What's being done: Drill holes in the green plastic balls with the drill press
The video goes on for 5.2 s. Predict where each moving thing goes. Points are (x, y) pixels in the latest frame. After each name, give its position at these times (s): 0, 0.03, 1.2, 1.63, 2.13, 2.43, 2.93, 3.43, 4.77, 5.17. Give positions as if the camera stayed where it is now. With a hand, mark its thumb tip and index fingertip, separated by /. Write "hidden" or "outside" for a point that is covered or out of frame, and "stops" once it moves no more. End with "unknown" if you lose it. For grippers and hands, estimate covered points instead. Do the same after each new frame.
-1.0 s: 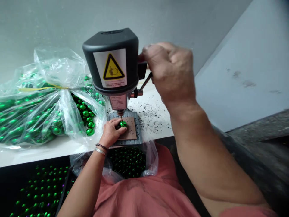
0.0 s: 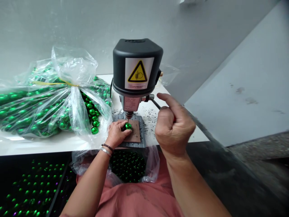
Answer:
drill press feed lever: (156, 104) (156, 104) (159, 93) (160, 94) (161, 94) (163, 95) (163, 95) (164, 96) (164, 93) (160, 104)
shiny green plastic ball: (128, 127) (128, 126) (127, 143) hidden hidden hidden hidden hidden hidden hidden
shiny green plastic ball: hidden hidden hidden hidden (98, 118) (120, 125) (126, 125) (127, 126) stops
shiny green plastic ball: hidden hidden hidden hidden (101, 129) (117, 137) hidden hidden hidden hidden
left hand: (131, 130)/(129, 122) (131, 130)/(129, 122) (129, 149)/(128, 140) (98, 122)/(97, 119) (103, 117)/(101, 115) (122, 124)/(120, 119) (128, 128)/(128, 123) (129, 129)/(128, 123) (129, 131)/(129, 127) (130, 130)/(130, 127)
right hand: (166, 109)/(157, 96) (166, 110)/(157, 96) (173, 73)/(158, 75) (172, 78)/(157, 78) (173, 80)/(159, 82) (173, 81)/(159, 84) (173, 81)/(161, 85) (174, 81)/(161, 86) (171, 71)/(159, 85) (167, 109)/(158, 96)

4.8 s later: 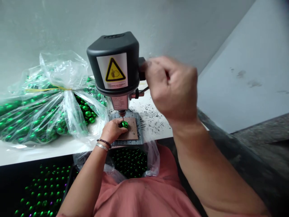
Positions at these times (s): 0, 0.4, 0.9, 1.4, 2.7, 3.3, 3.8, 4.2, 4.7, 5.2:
drill press feed lever: (145, 90) (144, 101) (144, 104) (143, 90) (144, 90) (145, 85) (145, 82) (145, 81) (143, 100) (143, 104)
shiny green plastic ball: hidden hidden hidden hidden (120, 134) (117, 125) (121, 124) (125, 124) stops
left hand: (126, 129)/(125, 125) (126, 129)/(126, 125) (126, 129)/(125, 127) (124, 135)/(123, 126) (117, 135)/(120, 127) (120, 125)/(117, 121) (124, 126)/(121, 121) (126, 128)/(125, 121) stops
right hand: (148, 66)/(141, 82) (151, 105)/(141, 93) (148, 116)/(140, 104) (152, 64)/(140, 66) (153, 65)/(141, 74) unknown

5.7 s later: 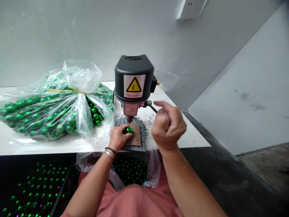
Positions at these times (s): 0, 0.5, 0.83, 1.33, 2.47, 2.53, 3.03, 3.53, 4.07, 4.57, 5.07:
drill press feed lever: (154, 108) (154, 101) (155, 100) (156, 102) (158, 103) (158, 103) (154, 95) (157, 99) (155, 109) (152, 111) (155, 96)
shiny green plastic ball: (129, 131) (126, 172) hidden hidden hidden hidden hidden hidden hidden hidden hidden
shiny green plastic ball: hidden hidden hidden (104, 120) (127, 129) (127, 129) (128, 128) (130, 130) (130, 130) (129, 130) (129, 140)
left hand: (131, 134)/(130, 128) (114, 131)/(114, 125) (103, 118)/(100, 112) (107, 119)/(107, 119) (131, 133)/(127, 126) (130, 132)/(127, 125) (129, 131)/(128, 126) (131, 133)/(130, 127) (131, 133)/(131, 127) (131, 133)/(129, 127) (130, 145)/(131, 139)
right hand: (161, 111)/(153, 103) (164, 86)/(153, 85) (164, 86)/(154, 87) (165, 89)/(155, 91) (164, 91)/(157, 96) (165, 91)/(157, 95) (160, 63)/(156, 76) (163, 77)/(155, 90) (161, 115)/(155, 103) (155, 124)/(150, 113) (163, 72)/(151, 74)

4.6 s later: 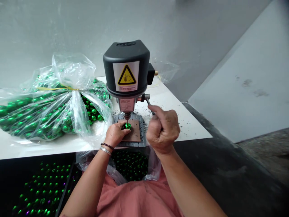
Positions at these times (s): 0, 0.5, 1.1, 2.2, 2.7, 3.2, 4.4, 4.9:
drill press feed lever: (150, 106) (152, 89) (153, 89) hidden (153, 87) (153, 87) (153, 98) (153, 104)
shiny green plastic ball: (128, 127) (128, 137) hidden hidden hidden hidden hidden hidden
shiny green plastic ball: hidden hidden (119, 127) (129, 126) stops
left hand: (129, 129)/(128, 123) (129, 142)/(129, 136) (121, 129)/(121, 122) (131, 129)/(129, 123) (131, 130)/(129, 123) stops
right hand: (154, 120)/(148, 108) (161, 58)/(147, 62) (162, 59)/(148, 66) unknown

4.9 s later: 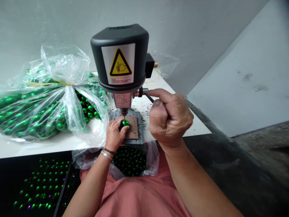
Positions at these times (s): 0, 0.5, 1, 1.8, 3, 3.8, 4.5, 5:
drill press feed lever: (150, 99) (148, 102) (150, 83) (150, 80) (153, 84) (155, 83) stops
left hand: (127, 126)/(124, 120) (127, 126)/(124, 120) (126, 130)/(123, 124) (104, 116)/(103, 114) (124, 127)/(121, 123) (125, 124)/(126, 120) (125, 124)/(124, 119) (128, 126)/(125, 121)
right hand: (158, 104)/(148, 95) (153, 115)/(146, 105) (165, 46)/(147, 52) (163, 47)/(148, 53) (162, 47)/(152, 61) (165, 36)/(153, 58) (166, 37)/(153, 59) (164, 38)/(151, 64)

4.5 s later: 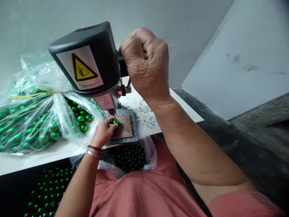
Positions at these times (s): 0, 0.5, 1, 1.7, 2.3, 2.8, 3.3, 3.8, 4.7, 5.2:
drill press feed lever: (129, 83) (128, 82) (129, 97) (129, 99) (125, 87) (126, 87) (127, 82) (128, 80) (127, 79) (126, 98)
shiny green plastic ball: (116, 122) (118, 123) (118, 123) (117, 123) (126, 183) hidden hidden hidden hidden hidden
shiny green plastic ball: hidden hidden hidden hidden (102, 138) (108, 129) (112, 126) (115, 125) (118, 123) (118, 123)
left hand: (117, 124)/(116, 120) (120, 125)/(118, 121) (120, 126)/(119, 123) (120, 126)/(119, 121) (98, 124)/(108, 130) (113, 131)/(110, 124) (114, 129)/(110, 122) (116, 127)/(115, 120) (120, 126)/(120, 123) (120, 126)/(121, 122)
right hand: (126, 36)/(123, 59) (124, 38)/(121, 64) (134, 103)/(123, 89) (134, 104)/(124, 93) (127, 54)/(117, 58) (127, 55)/(118, 60) (125, 34)/(118, 53) (125, 26)/(119, 49) (123, 30)/(117, 50) (134, 103)/(125, 91)

